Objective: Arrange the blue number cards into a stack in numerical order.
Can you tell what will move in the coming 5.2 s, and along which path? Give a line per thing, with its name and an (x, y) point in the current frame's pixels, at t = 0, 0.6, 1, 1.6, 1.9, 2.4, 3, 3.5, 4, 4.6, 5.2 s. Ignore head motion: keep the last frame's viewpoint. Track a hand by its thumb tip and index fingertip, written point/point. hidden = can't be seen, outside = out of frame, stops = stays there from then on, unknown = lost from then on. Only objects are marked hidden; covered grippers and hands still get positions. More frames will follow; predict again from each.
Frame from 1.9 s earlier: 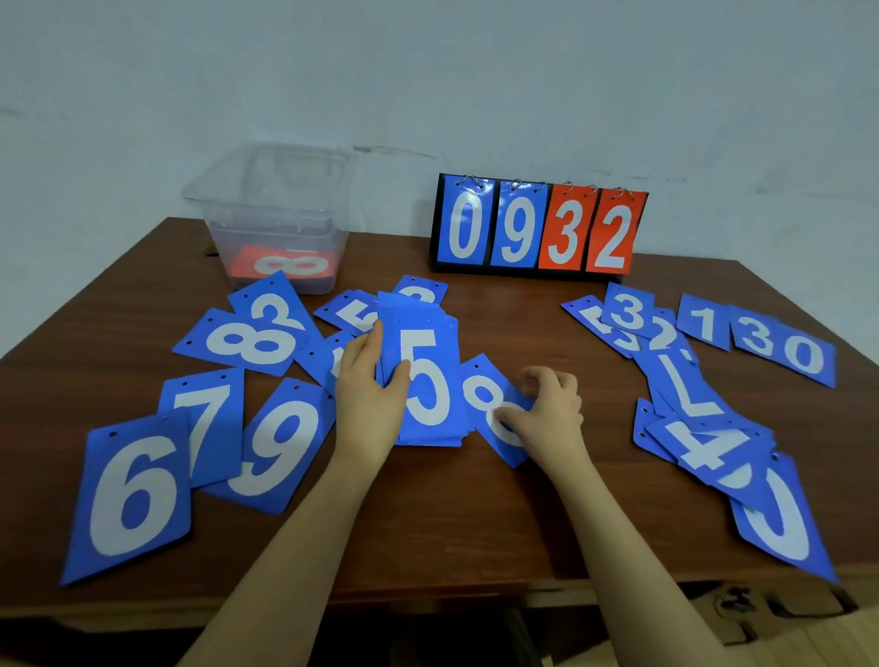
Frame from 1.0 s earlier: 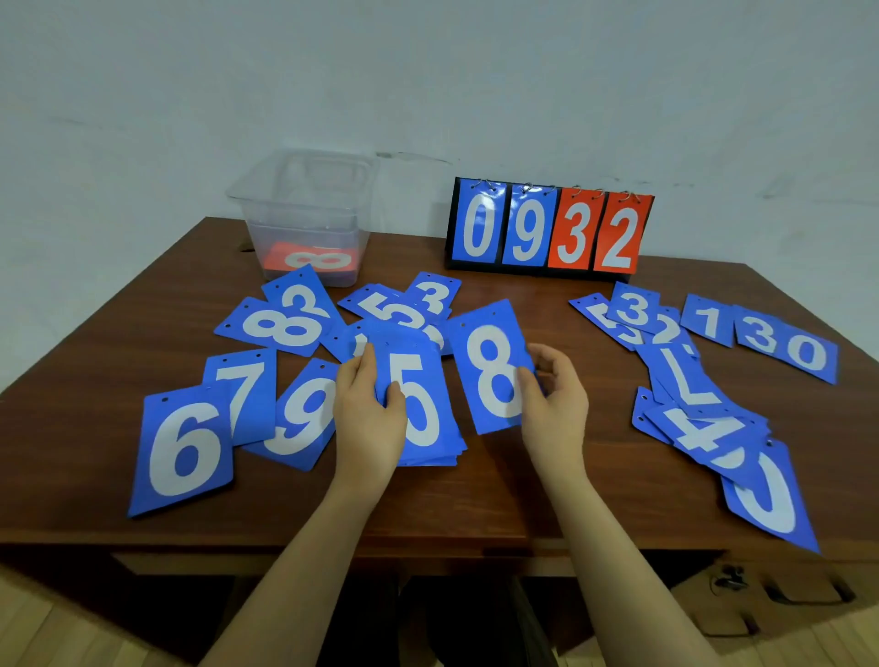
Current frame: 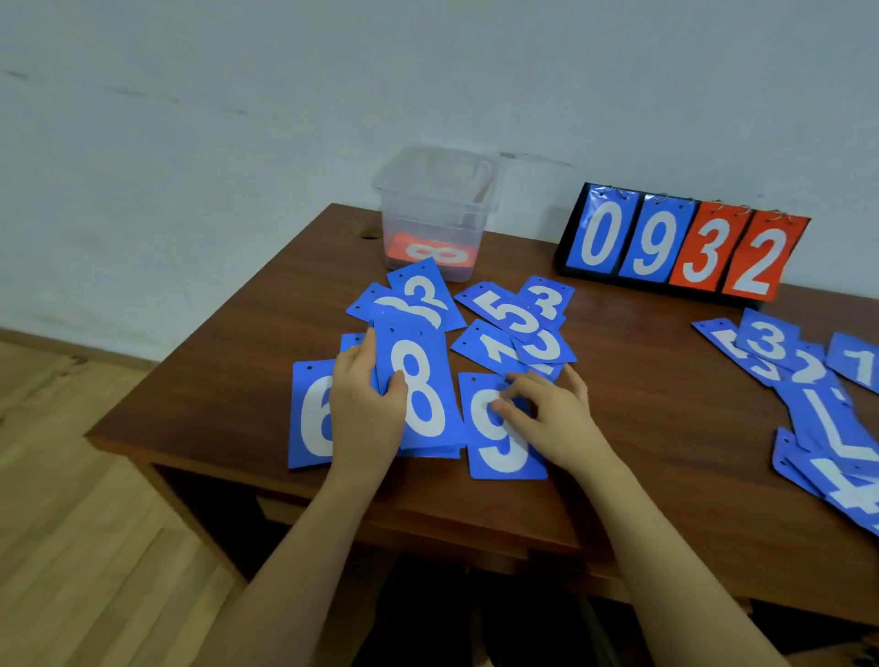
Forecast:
stack of blue number cards: (416, 385) (432, 396) (424, 401) (431, 381) (445, 376) (443, 388) (489, 382) (506, 396) (455, 384) (463, 406) (461, 399)
blue 8 card: (416, 386) (432, 397) (424, 399) (427, 376) hidden hidden hidden hidden hidden hidden hidden
blue 9 card: (500, 426) (516, 431) (491, 396) (476, 372) (448, 376) (443, 388) (490, 383) hidden hidden hidden hidden
blue 5 card: (545, 345) (545, 345) (545, 345) (545, 345) (545, 345) (539, 382) (581, 353) (510, 367) (448, 382) (456, 399) hidden
blue 1 card: (494, 351) (494, 351) (497, 352) (500, 354) (502, 355) (503, 389) (550, 415) (537, 410) (525, 405) (567, 392) (485, 376)
left hand: (393, 366)/(366, 323) (412, 375)/(387, 329) (404, 374)/(380, 333) (420, 356)/(400, 312) (425, 354)/(395, 310) (415, 364)/(384, 322) (457, 362)/(429, 319) (485, 361)/(448, 321) (435, 370)/(396, 323) (438, 385)/(402, 338) (455, 378)/(406, 328)
right hand: (497, 396)/(501, 403) (498, 413)/(537, 396) (520, 373)/(524, 354) (504, 351)/(511, 334) (491, 362)/(499, 338) (517, 379)/(549, 359) (612, 364)/(616, 333) (542, 383)/(554, 355) (507, 408)/(537, 374) (597, 389)/(600, 372) (504, 370)/(510, 345)

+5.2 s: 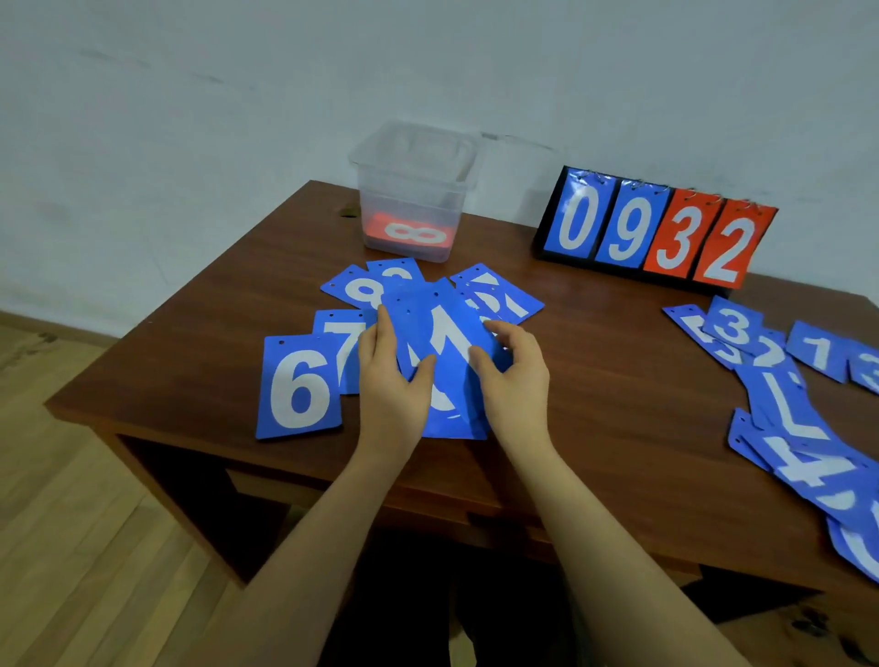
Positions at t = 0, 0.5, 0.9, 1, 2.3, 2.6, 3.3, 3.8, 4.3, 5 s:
stack of blue number cards: (431, 374) (405, 340) (419, 349) (423, 348) (417, 319) (415, 326) (434, 292) (446, 288) (413, 314) (437, 339)
blue 1 card: (455, 352) (410, 332) (423, 343) (427, 343) hidden hidden hidden hidden hidden hidden
blue 5 card: (483, 303) (470, 316) (500, 311) (513, 305) (418, 292) (417, 308) hidden hidden hidden hidden
blue 3 card: (515, 273) (515, 273) (515, 273) (515, 273) (483, 293) (493, 265) (438, 237) (458, 232) (421, 268) hidden
blue 7 card: (503, 293) (503, 293) (503, 293) (503, 293) (503, 293) (499, 291) (492, 288) (500, 296) (460, 283) (438, 335)
left hand: (426, 353)/(377, 303) (380, 330)/(347, 279) (398, 338)/(364, 287) (403, 337)/(367, 286) (399, 303)/(358, 264) (396, 314)/(356, 273) (415, 279)/(374, 242) (425, 274)/(397, 242) (396, 301)/(361, 262) (425, 328)/(389, 275)
right hand: (474, 347)/(482, 322) (464, 337)/(512, 324) (532, 329)/(542, 302) (539, 328)/(552, 303) (495, 333)/(517, 316) (511, 312)/(528, 289) (504, 286)/(513, 280) (499, 301)/(526, 286) (488, 302)/(495, 277) (465, 342)/(494, 295)

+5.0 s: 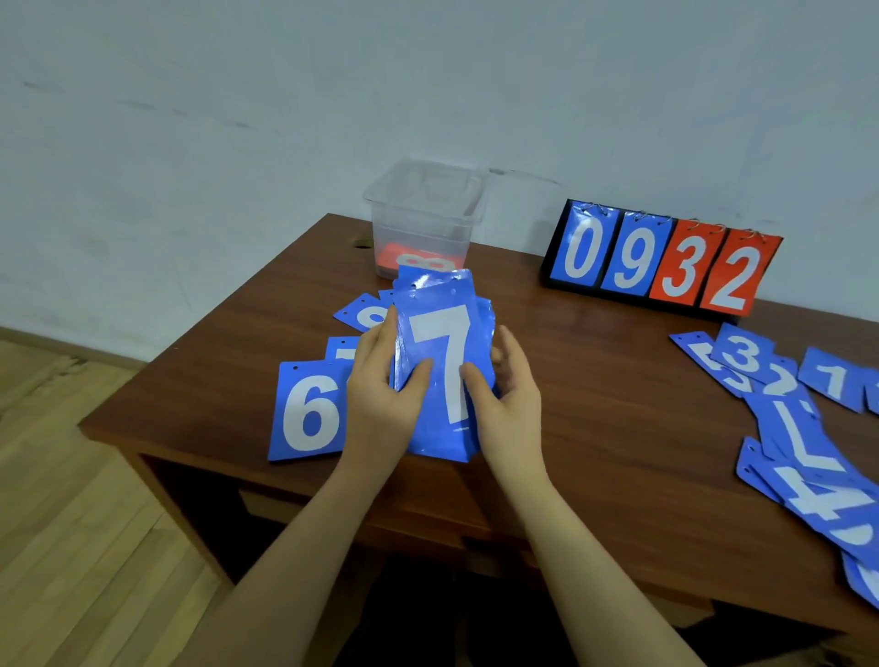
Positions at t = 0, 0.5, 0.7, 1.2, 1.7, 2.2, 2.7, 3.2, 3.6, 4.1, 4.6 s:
stack of blue number cards: (441, 366) (432, 381) (430, 382) (431, 376) (449, 366) (449, 374) (461, 370) (464, 342) (471, 340) (466, 360) (474, 356)
blue 6 card: (310, 410) (316, 404) (315, 406) (371, 369) (449, 367) (449, 376) (463, 372) hidden hidden hidden hidden
blue 7 card: (342, 351) (342, 351) (342, 351) (347, 361) (352, 372) (365, 371) (406, 332) (467, 342) (474, 341) (470, 361) (476, 359)
blue 8 card: (365, 315) (365, 315) (365, 315) (365, 315) (365, 315) (365, 315) (365, 315) (379, 316) (384, 323) (392, 354) (403, 322)
left hand: (429, 356)/(396, 305) (340, 373)/(297, 348) (343, 396)/(296, 362) (371, 360)/(335, 308) (390, 350)/(371, 322) (367, 375)/(334, 329) (395, 337)/(381, 293) (405, 332)/(395, 311) (403, 336)/(391, 317) (411, 360)/(372, 326) (399, 329)/(379, 290)
right hand: (468, 369)/(496, 324) (448, 381)/(474, 334) (448, 378)/(474, 333) (451, 379)/(472, 332) (475, 366)/(495, 324) (474, 372)/(491, 332) (489, 366)/(507, 330) (485, 339)/(504, 304) (493, 332)/(509, 304) (490, 353)/(502, 323) (496, 349)/(512, 319)

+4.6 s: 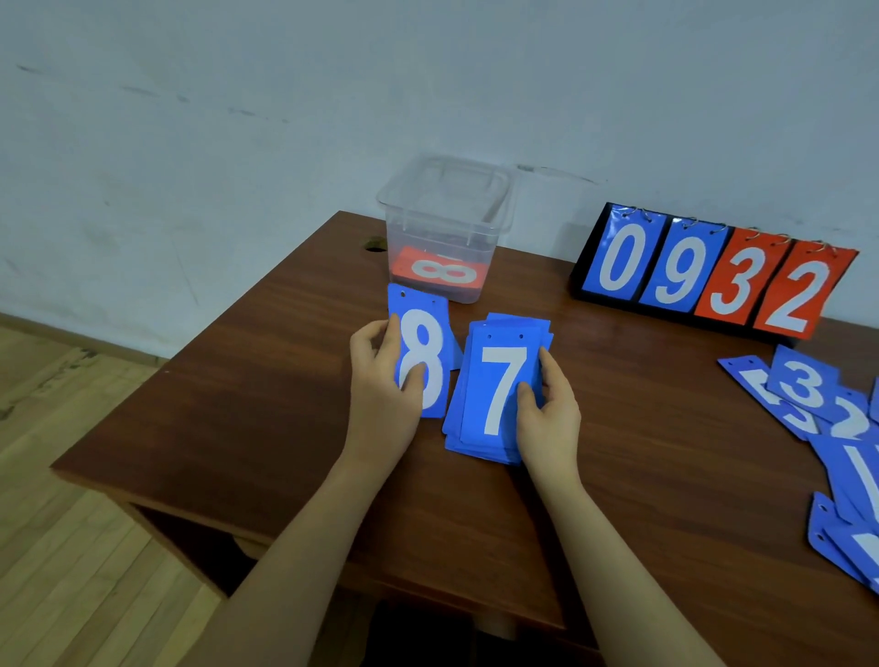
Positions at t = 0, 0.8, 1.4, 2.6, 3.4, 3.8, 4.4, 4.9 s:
stack of blue number cards: (499, 388) (503, 361) (512, 378) (643, 441) (676, 456) (628, 418) (625, 403) (639, 411)
blue 8 card: (419, 352) (498, 358) (509, 378) hidden hidden hidden hidden hidden
blue 3 card: (455, 352) (426, 336) (427, 348) (639, 435) (670, 448) (622, 409) (621, 394) (640, 400)
blue 7 card: outside outside outside outside outside (754, 433) (778, 408) (862, 489)
blue 4 card: hidden hidden hidden outside (848, 520) (761, 502) stops
left hand: (414, 360)/(392, 315) (428, 346)/(401, 323) (446, 372)/(417, 339) (632, 452)/(602, 369) (659, 462)/(633, 390) (617, 420)/(585, 355) (609, 405)/(587, 339) (615, 412)/(614, 336)
right hand: (525, 383)/(543, 346) (531, 354)/(547, 325) (542, 370)/(557, 338) (690, 446)/(710, 397) (747, 500)/(740, 470) (709, 441)/(731, 423) (768, 417)/(783, 390) (835, 414)/(842, 395)

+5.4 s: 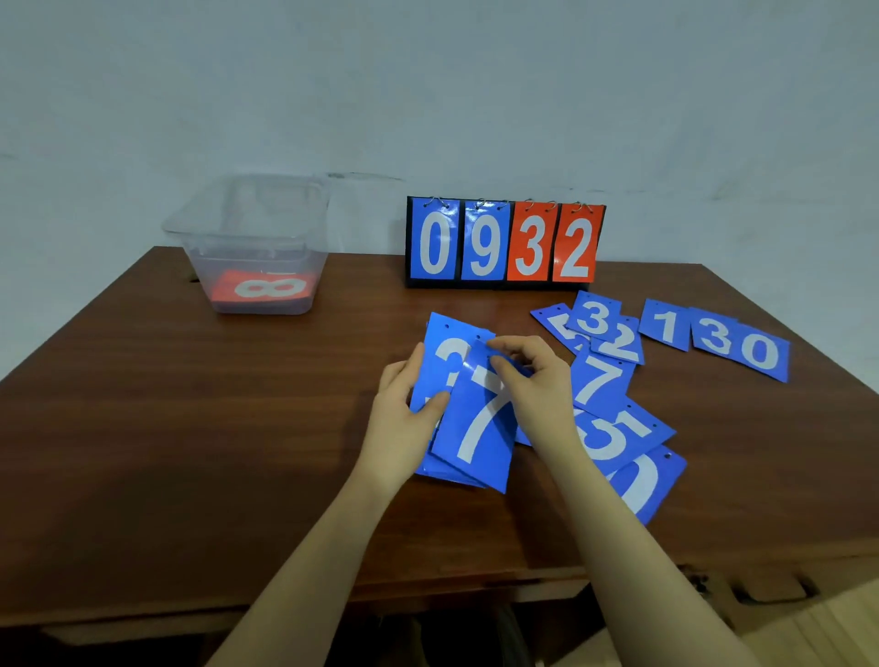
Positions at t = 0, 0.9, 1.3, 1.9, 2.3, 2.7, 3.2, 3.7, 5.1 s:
stack of blue number cards: (450, 399) (450, 402) (441, 397) (436, 395) (490, 412) (539, 418) (517, 395) (521, 409) (529, 425)
blue 7 card: (481, 417) (474, 379) (459, 372) (442, 401) hidden hidden hidden hidden hidden
blue 4 card: (527, 415) (521, 408) (510, 414) (486, 386) (500, 418) (551, 421) (528, 401) hidden hidden
blue 5 card: (614, 433) (614, 433) (614, 433) (614, 433) (614, 433) (606, 431) (619, 400) (547, 415) hidden
blue 0 card: (640, 484) (640, 484) (640, 484) (640, 484) (640, 484) (640, 484) (640, 484) (640, 484) (548, 440)
left hand: (444, 384)/(420, 337) (425, 393)/(405, 352) (415, 392)/(395, 348) (416, 390)/(391, 344) (471, 403)/(441, 358) (518, 404)/(494, 358) (497, 388)/(478, 336) (513, 395)/(483, 344) (519, 407)/(495, 357)
right hand: (497, 356)/(489, 341) (506, 410)/(538, 381) (499, 409)/(537, 392) (507, 375)/(524, 361) (541, 395)/(550, 386) (609, 427)/(655, 419) (665, 375)/(684, 352) (570, 374)/(588, 354) (562, 393)/(574, 362)

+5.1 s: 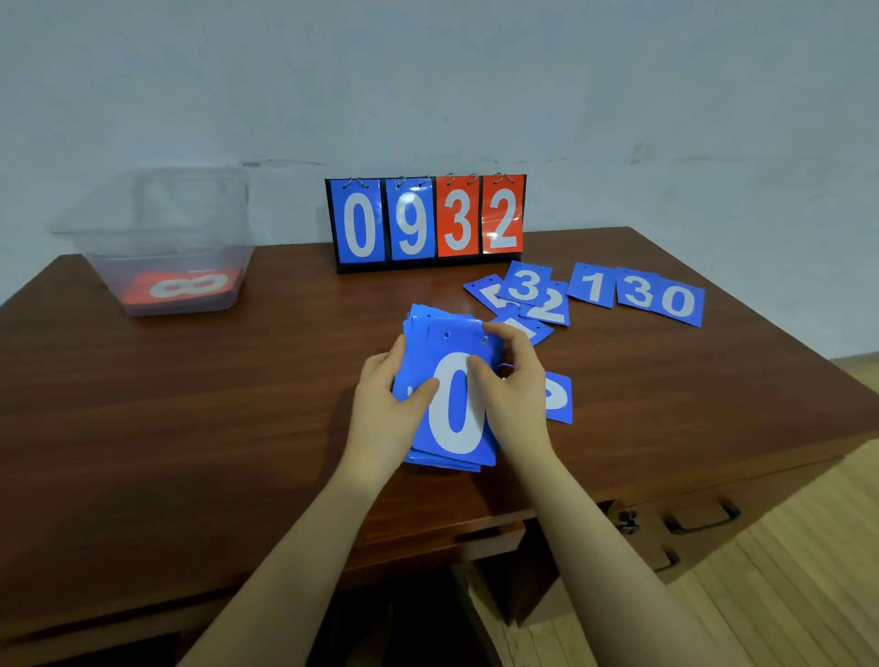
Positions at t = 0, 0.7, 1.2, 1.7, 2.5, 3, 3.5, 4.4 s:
stack of blue number cards: (444, 389) (426, 392) (384, 390) (408, 358) (377, 366) (373, 373) (402, 333) (412, 334)
blue 0 card: (456, 399) (430, 399) (390, 399) hidden hidden hidden hidden hidden
blue 0 card: (548, 396) (507, 400) (477, 382) (420, 358) (379, 362) (374, 371) hidden hidden
blue 7 card: (521, 329) (521, 329) (521, 329) (521, 329) (445, 364) (439, 365) (430, 318) (415, 314)
blue 3 card: (525, 283) (525, 283) (525, 283) (525, 283) (525, 283) (525, 283) (525, 283) (475, 316)
blue 2 card: (548, 304) (548, 304) (548, 304) (548, 304) (548, 304) (548, 304) (548, 304) (513, 330)
blue 5 card: (490, 293) (490, 293) (490, 293) (490, 293) (490, 293) (490, 293) (490, 293) (450, 337)
left hand: (431, 373)/(407, 327) (401, 379)/(382, 337) (360, 384)/(335, 339) (394, 348)/(366, 310) (351, 354)/(325, 319) (346, 364)/(320, 327) (388, 319)/(361, 284) (394, 324)/(369, 293)
right hand: (475, 355)/(484, 324) (497, 407)/(520, 367) (506, 363)/(507, 337) (449, 339)/(451, 322) (444, 359)/(473, 340) (462, 362)/(466, 333) (459, 318)/(471, 289) (470, 352)/(466, 343)

